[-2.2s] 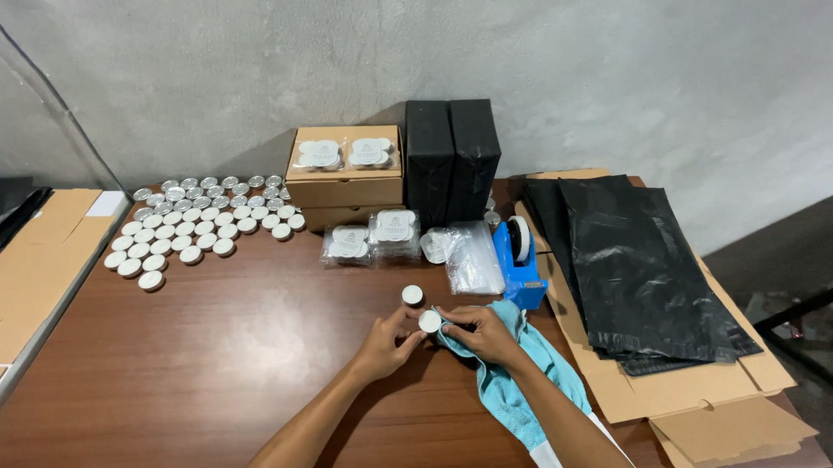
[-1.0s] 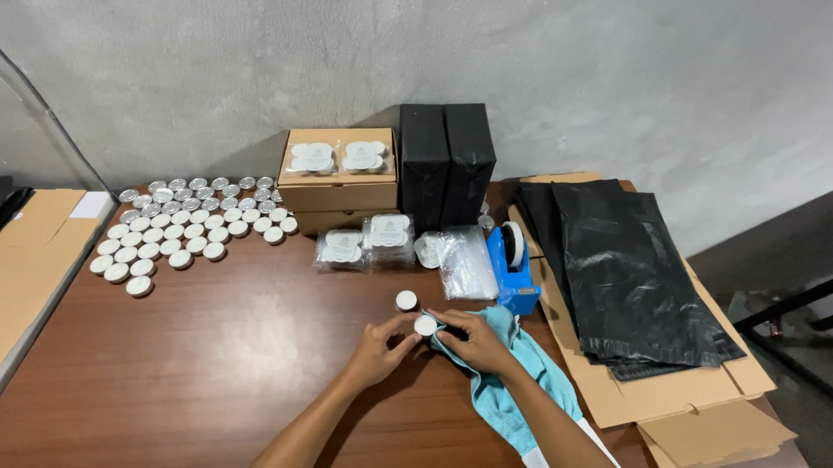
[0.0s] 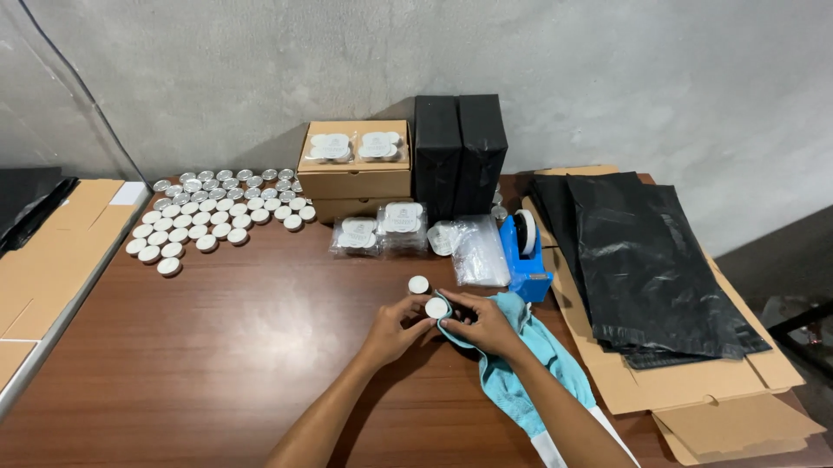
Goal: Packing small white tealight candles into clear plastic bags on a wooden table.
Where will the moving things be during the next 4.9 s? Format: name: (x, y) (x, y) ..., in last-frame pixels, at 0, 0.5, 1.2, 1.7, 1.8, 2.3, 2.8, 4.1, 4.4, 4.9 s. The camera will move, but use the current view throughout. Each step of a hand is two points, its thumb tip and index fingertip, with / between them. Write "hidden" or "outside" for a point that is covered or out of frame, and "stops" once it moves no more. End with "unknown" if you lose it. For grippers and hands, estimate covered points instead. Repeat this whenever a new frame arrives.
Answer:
white tealight candle: (436, 308) (433, 305) (437, 308) (423, 300) (423, 305) (419, 296) (417, 290) stops
white tealight candle: (169, 266) (169, 266) (169, 266) (169, 266) (169, 266) (169, 266) (169, 266) (247, 281) (376, 299) (431, 317)
left hand: (436, 321)/(432, 300) (434, 316)/(431, 295) (435, 320)/(434, 299) (422, 312)/(414, 295) (424, 317)/(413, 301) (420, 309)/(404, 304) (386, 306)/(372, 312) (262, 294)/(242, 292) (392, 311)/(373, 309) (429, 332)/(423, 317)
right hand: (443, 323)/(439, 290) (442, 315)/(439, 294) (439, 321)/(436, 292) (459, 293)/(457, 283) (457, 293)/(453, 284) (449, 301)/(445, 289) stops

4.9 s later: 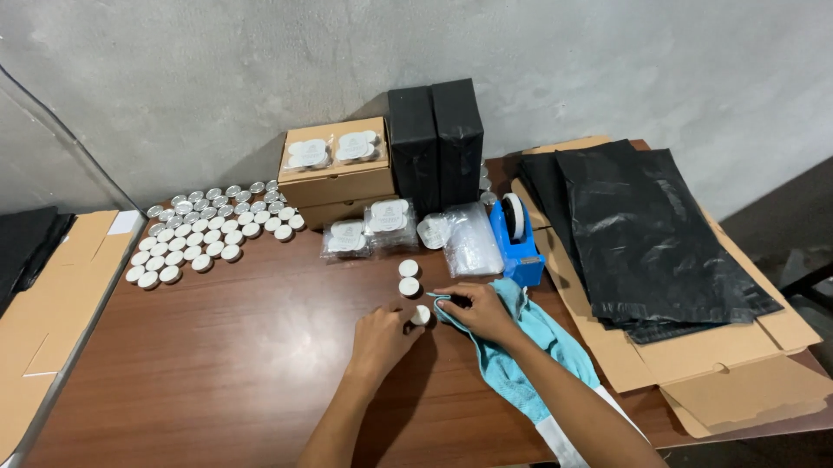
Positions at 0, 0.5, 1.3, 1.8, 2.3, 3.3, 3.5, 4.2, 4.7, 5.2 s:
left hand: (421, 330)/(414, 315) (432, 320)/(421, 300) (432, 321)/(427, 297) (433, 326)/(430, 304) stops
right hand: (437, 302)/(433, 290) (439, 301)/(432, 286) (434, 319)/(428, 290) (436, 320)/(428, 291) (436, 317)/(430, 301) (435, 319)/(428, 293) (436, 323)/(426, 291) (438, 318)/(432, 302) (436, 321)/(430, 301) (436, 327)/(429, 298)

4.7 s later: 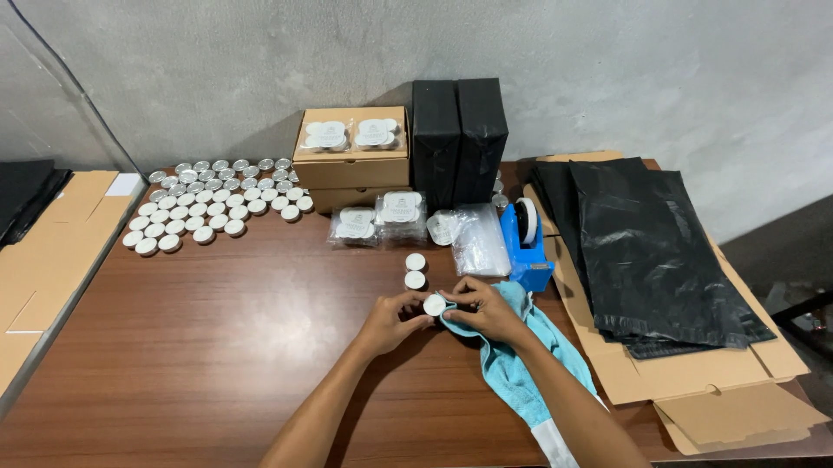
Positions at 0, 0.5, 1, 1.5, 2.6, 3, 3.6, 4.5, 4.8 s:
left hand: (435, 321)/(433, 298) (433, 321)/(434, 297) (433, 318)/(431, 295) (432, 319)/(432, 294) (432, 318)/(430, 295) (433, 316)/(433, 293) (432, 313)/(426, 288) (426, 310)/(433, 287) (427, 305)/(434, 290)

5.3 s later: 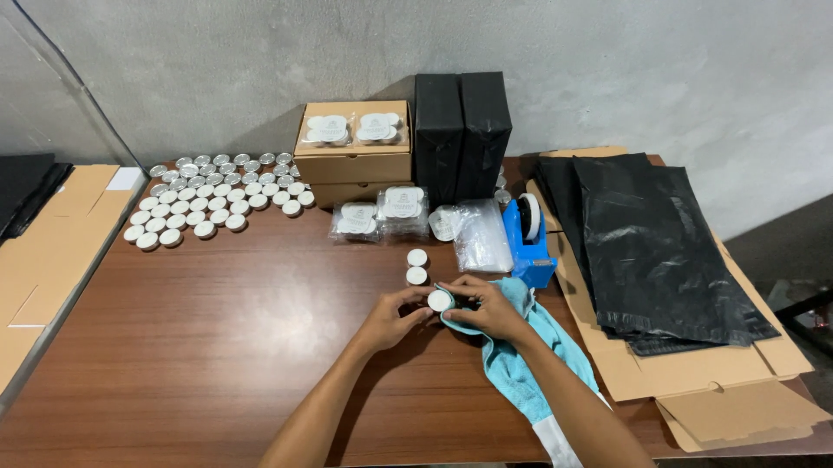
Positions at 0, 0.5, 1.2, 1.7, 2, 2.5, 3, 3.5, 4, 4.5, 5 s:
white tealight candle: (440, 300) (438, 297) (440, 299) (386, 269) (391, 267) (400, 260) stops
white tealight candle: (236, 222) (236, 222) (236, 222) (236, 222) (236, 222) (236, 222) (236, 222) (249, 238) (370, 268) (447, 288) (443, 292)
left hand: (432, 310)/(437, 289) (436, 315)/(438, 284) (441, 308)/(439, 282) (388, 281)/(376, 265) (389, 284)/(374, 266) (395, 281)/(386, 267) (261, 258)/(239, 243) (256, 251)/(247, 248) (370, 280)/(349, 260) (443, 308)/(430, 275) (437, 313)/(430, 279)
right hand: (443, 315)/(438, 285) (446, 307)/(439, 279) (445, 303)/(442, 289) (453, 292)/(451, 284) (450, 295)/(448, 288) (448, 299)/(446, 290) (446, 300)/(444, 290) (447, 301)/(445, 290) (446, 299)/(447, 286) (447, 303)/(445, 275) (444, 306)/(442, 279)

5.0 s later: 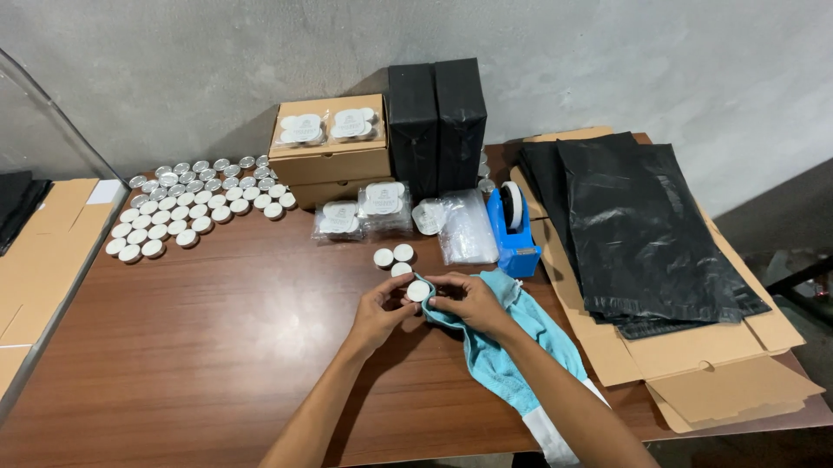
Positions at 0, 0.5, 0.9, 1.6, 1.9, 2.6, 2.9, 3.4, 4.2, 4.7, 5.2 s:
left hand: (420, 309)/(412, 276) (423, 309)/(417, 280) (424, 308)/(419, 281) (420, 307)/(420, 282) (420, 305)/(419, 281) (422, 307)/(422, 282) (421, 307)/(422, 282) (417, 303)/(418, 277) (423, 303)/(420, 282) (425, 303)/(415, 289) (425, 305)/(412, 294)

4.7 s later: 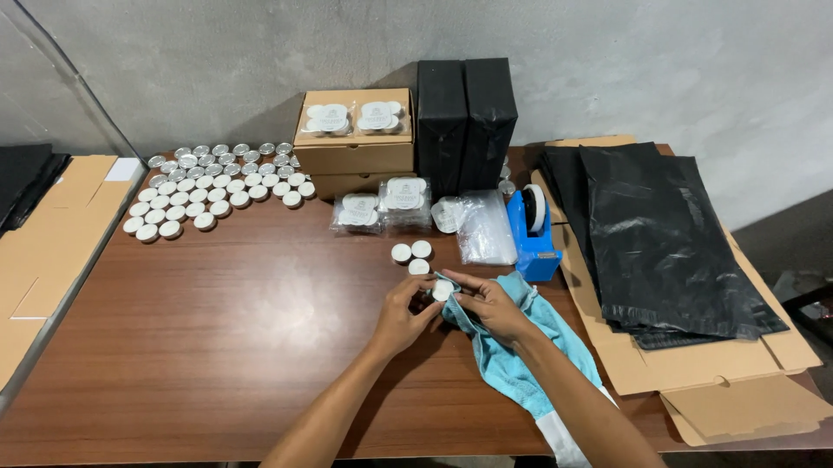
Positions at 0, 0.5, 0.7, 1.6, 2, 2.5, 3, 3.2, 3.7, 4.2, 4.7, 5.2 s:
right hand: (451, 295)/(442, 268) (454, 297)/(445, 275) (454, 301)/(443, 279) (454, 303)/(443, 281) (456, 301)/(447, 280) (453, 301)/(443, 279) (451, 300)/(440, 280) (451, 301)/(443, 280) (452, 306)/(440, 284) (451, 306)/(442, 288) (455, 297)/(450, 280) (457, 298)/(448, 281)

